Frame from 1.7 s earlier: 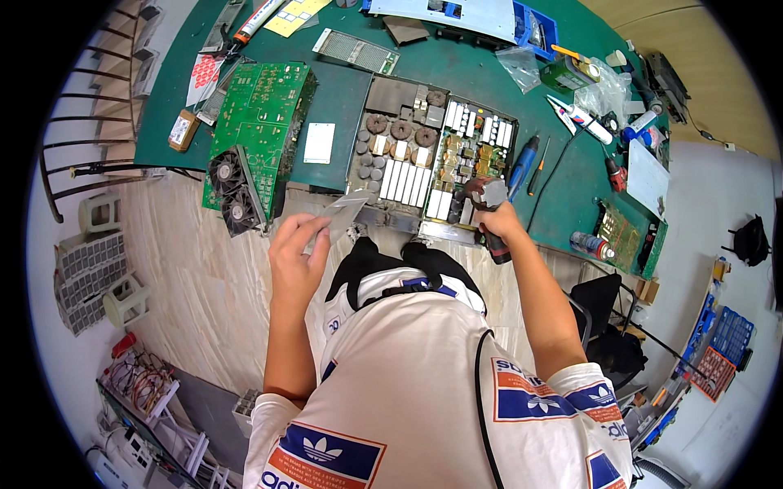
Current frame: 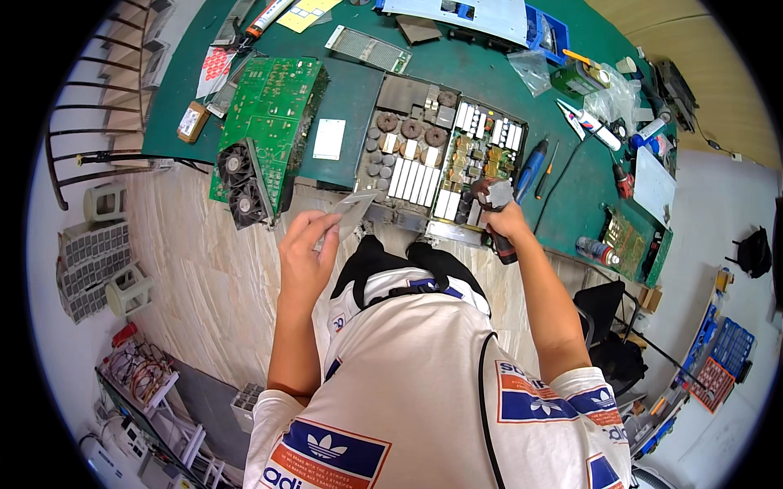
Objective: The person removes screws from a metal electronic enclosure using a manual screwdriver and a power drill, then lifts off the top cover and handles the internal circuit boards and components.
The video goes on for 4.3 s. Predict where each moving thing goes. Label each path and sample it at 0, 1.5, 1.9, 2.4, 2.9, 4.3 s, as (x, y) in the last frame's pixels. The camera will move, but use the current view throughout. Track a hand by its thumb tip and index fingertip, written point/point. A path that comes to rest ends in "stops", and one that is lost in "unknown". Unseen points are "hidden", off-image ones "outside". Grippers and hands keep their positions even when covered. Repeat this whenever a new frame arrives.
red and black cordless drill: (493, 200) (537, 246) (499, 203) (476, 192) (475, 187) (468, 178)
small clear plastic bag: (350, 213) (414, 207) (348, 203) (330, 206) (333, 209) (335, 199)
left hand: (331, 229)/(336, 218) (395, 221)/(395, 208) (338, 229)/(335, 215) (322, 236)/(317, 222) (326, 236)/(319, 221) (328, 225)/(325, 211)
right hand: (483, 217)/(487, 210) (517, 280)/(513, 252) (487, 224)/(489, 215) (466, 210)/(470, 208) (466, 208)/(470, 201) (462, 200)/(467, 195)

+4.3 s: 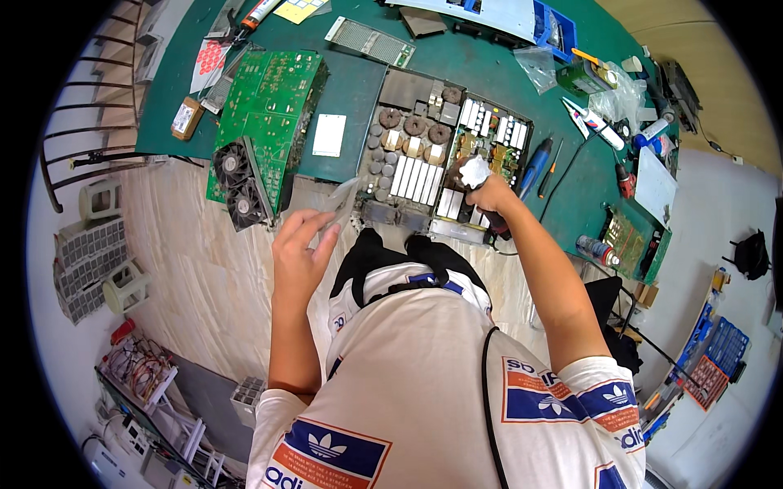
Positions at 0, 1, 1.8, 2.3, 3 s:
red and black cordless drill: (473, 177) (474, 176) (479, 180) (515, 201) (531, 264)
small clear plastic bag: (340, 203) hidden (342, 204) (361, 200) (443, 207)
right hand: (467, 199)/(472, 194) (467, 197)/(473, 195) (470, 201)/(475, 199) (501, 228)/(504, 197) (508, 300)/(504, 275)

